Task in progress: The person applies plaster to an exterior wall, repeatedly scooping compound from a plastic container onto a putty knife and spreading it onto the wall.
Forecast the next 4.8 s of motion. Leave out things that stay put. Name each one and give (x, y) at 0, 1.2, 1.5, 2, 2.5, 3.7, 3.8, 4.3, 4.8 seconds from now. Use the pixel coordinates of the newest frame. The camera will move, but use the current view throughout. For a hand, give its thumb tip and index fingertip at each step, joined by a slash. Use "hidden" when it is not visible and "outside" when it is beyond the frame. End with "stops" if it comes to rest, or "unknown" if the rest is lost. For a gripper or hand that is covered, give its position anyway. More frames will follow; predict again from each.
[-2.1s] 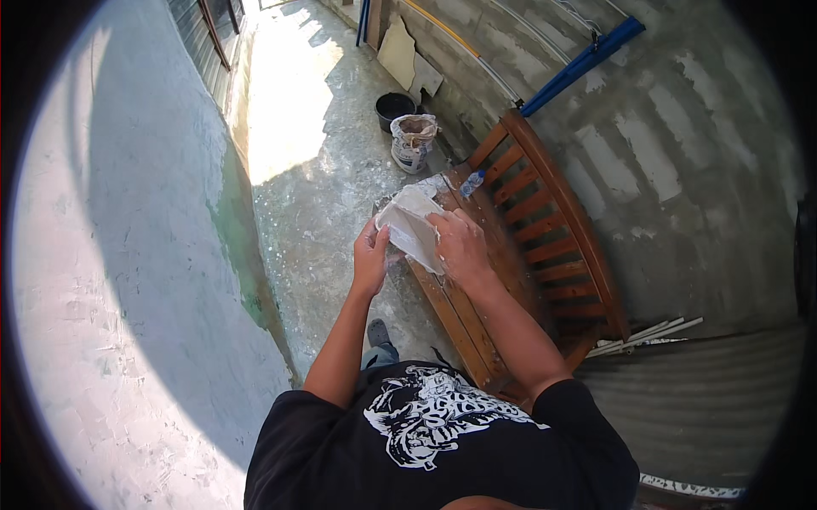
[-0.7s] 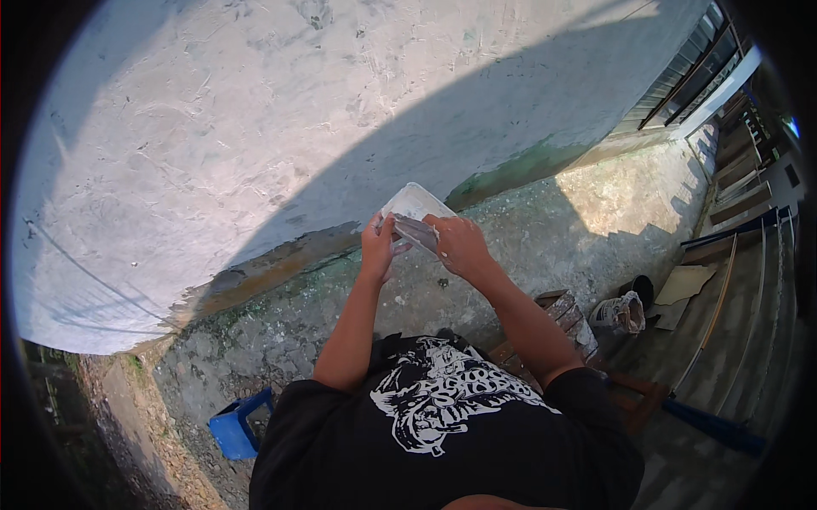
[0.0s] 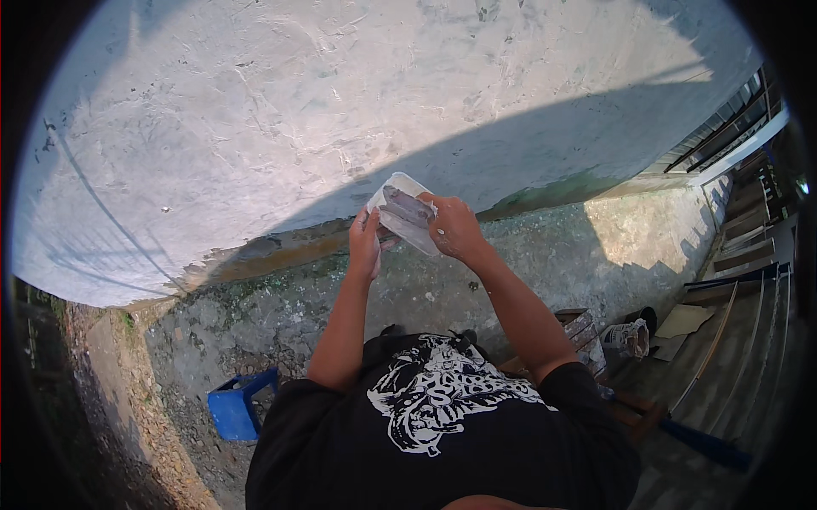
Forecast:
white rectangular plastic container: (406, 214) (414, 205) (416, 200) (404, 198) (375, 239) (347, 263) (333, 261) (330, 264) (326, 261)
plaster-covered wide putty knife: (410, 208) (439, 182) (463, 198) (471, 195) (451, 242) (418, 238) (401, 221) (413, 238) (377, 232)
left hand: (377, 210)/(384, 203) (387, 199)/(394, 192) (386, 198)/(391, 190) (370, 188)/(378, 181) (349, 219)/(360, 219) (328, 244)/(338, 247) (319, 245)/(329, 248) (315, 251)/(324, 253) (308, 246)/(318, 248)
right hand: (433, 218)/(424, 201) (449, 184)/(445, 177) (473, 197)/(472, 184) (478, 198)/(485, 190) (454, 252)/(457, 245) (406, 240)/(411, 241) (394, 231)/(401, 228) (406, 247)/(410, 247) (379, 243)/(382, 237)

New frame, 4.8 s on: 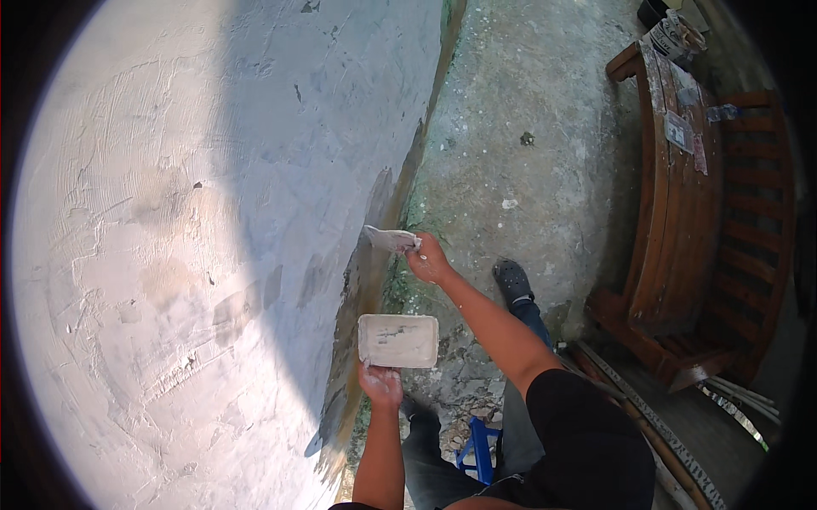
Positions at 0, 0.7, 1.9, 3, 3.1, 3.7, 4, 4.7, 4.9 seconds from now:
white rectangular plastic container: (398, 340) (400, 335) (390, 388) (392, 387) (386, 395) (387, 401) (378, 399) (375, 402) (384, 401)
plaster-covered wide putty knife: (391, 240) (397, 226) (359, 294) (370, 247) (346, 299) (356, 293) (377, 295) (394, 256) (405, 213)
left hand: (363, 359)/(373, 343) (367, 357)/(373, 340) (362, 404)/(367, 387) (353, 406)/(360, 390) (353, 410)/(360, 394) (355, 416)/(362, 400) (349, 417)/(355, 401) (346, 421)/(351, 405) (356, 419)/(361, 402)
right hand: (411, 247)/(403, 235) (416, 227)/(408, 216) (373, 314)/(362, 291) (371, 283)/(370, 263) (363, 317)/(356, 297) (373, 312)/(359, 295) (391, 303)/(386, 294) (401, 271)/(402, 258) (407, 230)/(407, 217)

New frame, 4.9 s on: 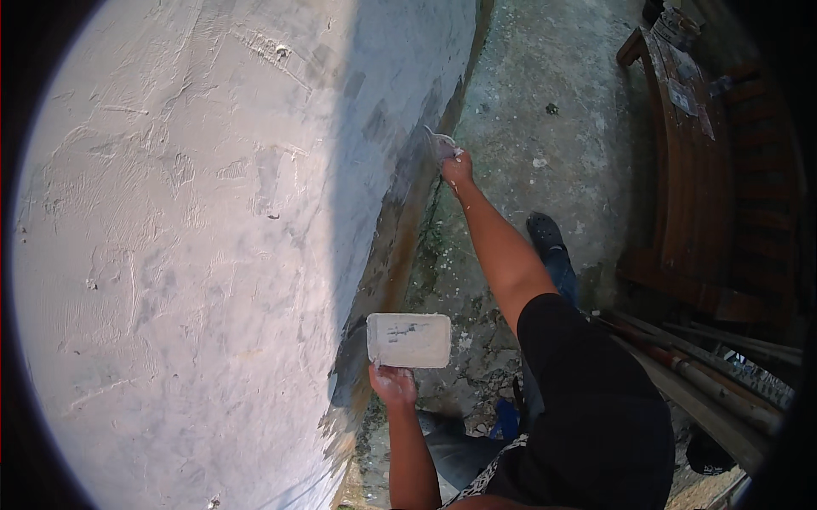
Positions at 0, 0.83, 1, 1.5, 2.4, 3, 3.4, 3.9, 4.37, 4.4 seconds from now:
white rectangular plastic container: (408, 340) (391, 357) (388, 353) (397, 365) (400, 342) (392, 369) (401, 387) (387, 412) (411, 414) (413, 413)
plaster-covered wide putty knife: (440, 145) (375, 240) (387, 263) (401, 227) (444, 234) (387, 263) (417, 219) (398, 274) (392, 257) (393, 261)
left hand: (374, 360)/(381, 342) (357, 376)/(366, 360) (351, 373)/(361, 356) (361, 385)/(369, 369) (352, 377)/(360, 358) (359, 385)/(367, 368) (365, 407)/(372, 390) (362, 435)/(366, 414) (375, 436)/(380, 417) (376, 437)/(380, 419)
right hand: (442, 160)/(441, 151) (379, 265)/(374, 243) (404, 268)/(396, 251) (407, 248)/(401, 227) (438, 253)/(435, 247) (403, 272)/(397, 258) (409, 243)/(415, 232) (412, 279)/(412, 277) (395, 276)/(390, 261) (395, 284)/(387, 268)

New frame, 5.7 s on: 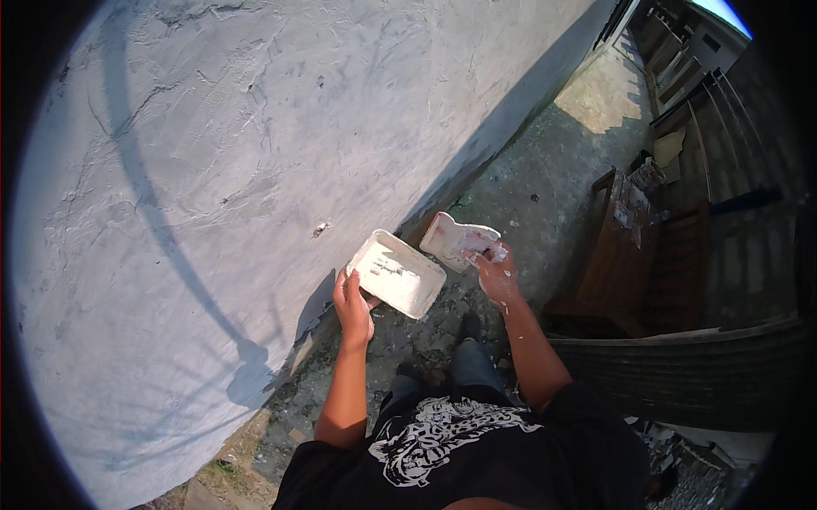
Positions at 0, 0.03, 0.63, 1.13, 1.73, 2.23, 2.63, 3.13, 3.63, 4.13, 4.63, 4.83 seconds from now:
white rectangular plastic container: (396, 274) (397, 271) (448, 229) (460, 223) (490, 218) (506, 224) (499, 232) (481, 235) (482, 233) (477, 245) (493, 249) (488, 242)
plaster-covered wide putty knife: (457, 241) (457, 242) (495, 218) (514, 209) (549, 205) (558, 212) (534, 204) (527, 219) (522, 242) (542, 223) (542, 200) (539, 199)
left hand: (353, 272)/(361, 262) (354, 269)/(361, 259) (402, 226)/(407, 216) (413, 219)/(417, 211) (452, 204)/(455, 198) (473, 209)/(474, 204) (466, 221)/(468, 214) (444, 231)/(448, 222) (441, 223)/(445, 216) (437, 235)/(441, 228) (457, 233)/(461, 227) (451, 233)/(455, 224)
right hand: (463, 252)/(462, 241) (464, 253)/(463, 241) (517, 238)/(498, 216) (528, 222)/(516, 206) (561, 218)/(554, 205) (569, 224)/(563, 210) (558, 213)/(547, 194) (539, 212)/(529, 194) (533, 237)/(525, 213) (557, 230)/(549, 206) (507, 228)/(504, 225) (505, 228)/(505, 226)

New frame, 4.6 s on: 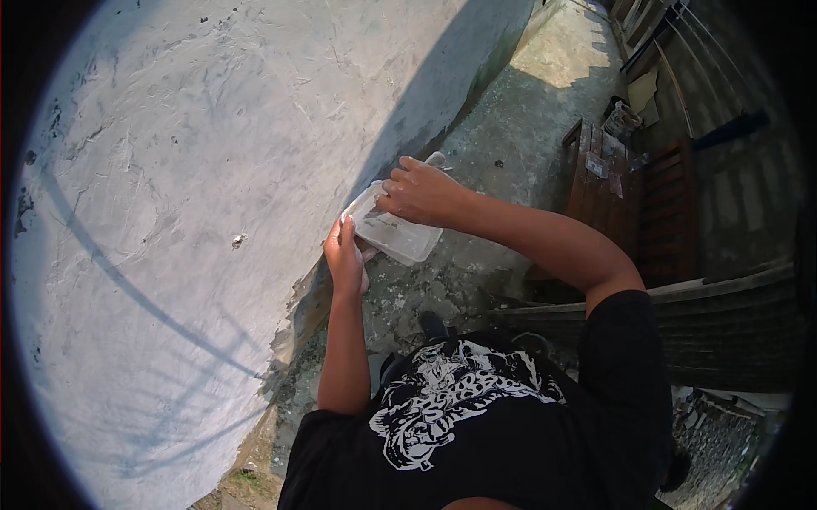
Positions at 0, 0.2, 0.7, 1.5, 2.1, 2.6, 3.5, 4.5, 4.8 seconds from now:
white rectangular plastic container: (393, 227) (387, 222) (376, 217) (371, 250) (352, 266) (361, 272) (365, 282) (327, 315) (332, 321)
plaster-covered wide putty knife: (431, 166) (431, 166) (422, 180) (413, 237) (405, 222) (402, 218) (406, 183) (388, 203) (370, 203)
left hand: (347, 219)/(358, 213) (342, 220)/(353, 211) (331, 222)/(339, 212) (330, 241)/(341, 241) (319, 268)/(324, 264) (333, 277)/(333, 273) (335, 287)/(339, 286) (303, 324)/(308, 321) (308, 332)/(310, 327)
right hand: (395, 204)/(394, 201) (398, 204)/(400, 201) (410, 200)/(403, 192) (394, 233)/(387, 224) (414, 216)/(405, 209) (403, 223)/(404, 220) (400, 194)/(402, 191) (391, 213)/(391, 209) (369, 217)/(369, 208)

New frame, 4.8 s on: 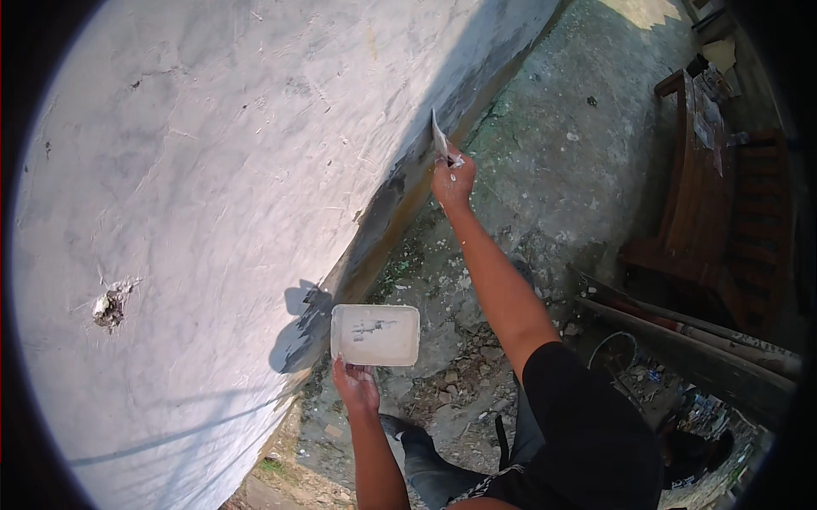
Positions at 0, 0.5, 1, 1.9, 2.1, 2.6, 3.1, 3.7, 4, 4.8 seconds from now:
white rectangular plastic container: (375, 335) (370, 338) (357, 359) (348, 368) (343, 363) (332, 374) (252, 476) (207, 508) outside (181, 500)
plaster-covered wide putty knife: (442, 138) (457, 141) (428, 192) (377, 207) (387, 237) (376, 218) (270, 425) outside outside (225, 503)
left hand: (337, 358)/(341, 344) (334, 365)/(339, 349) (319, 382)/(325, 367) (315, 392)/(315, 377) (312, 390)/(313, 376) (301, 400)/(301, 384) (211, 482)/(218, 467) (174, 506)/(182, 495) outside/(178, 502) outside/(170, 490)
right hand: (440, 162)/(439, 146) (451, 161)/(452, 153) (427, 209)/(426, 197) (375, 225)/(379, 202) (402, 246)/(397, 229) (383, 233)/(382, 211) (310, 453)/(290, 415) outside outside (212, 506)/(181, 480)

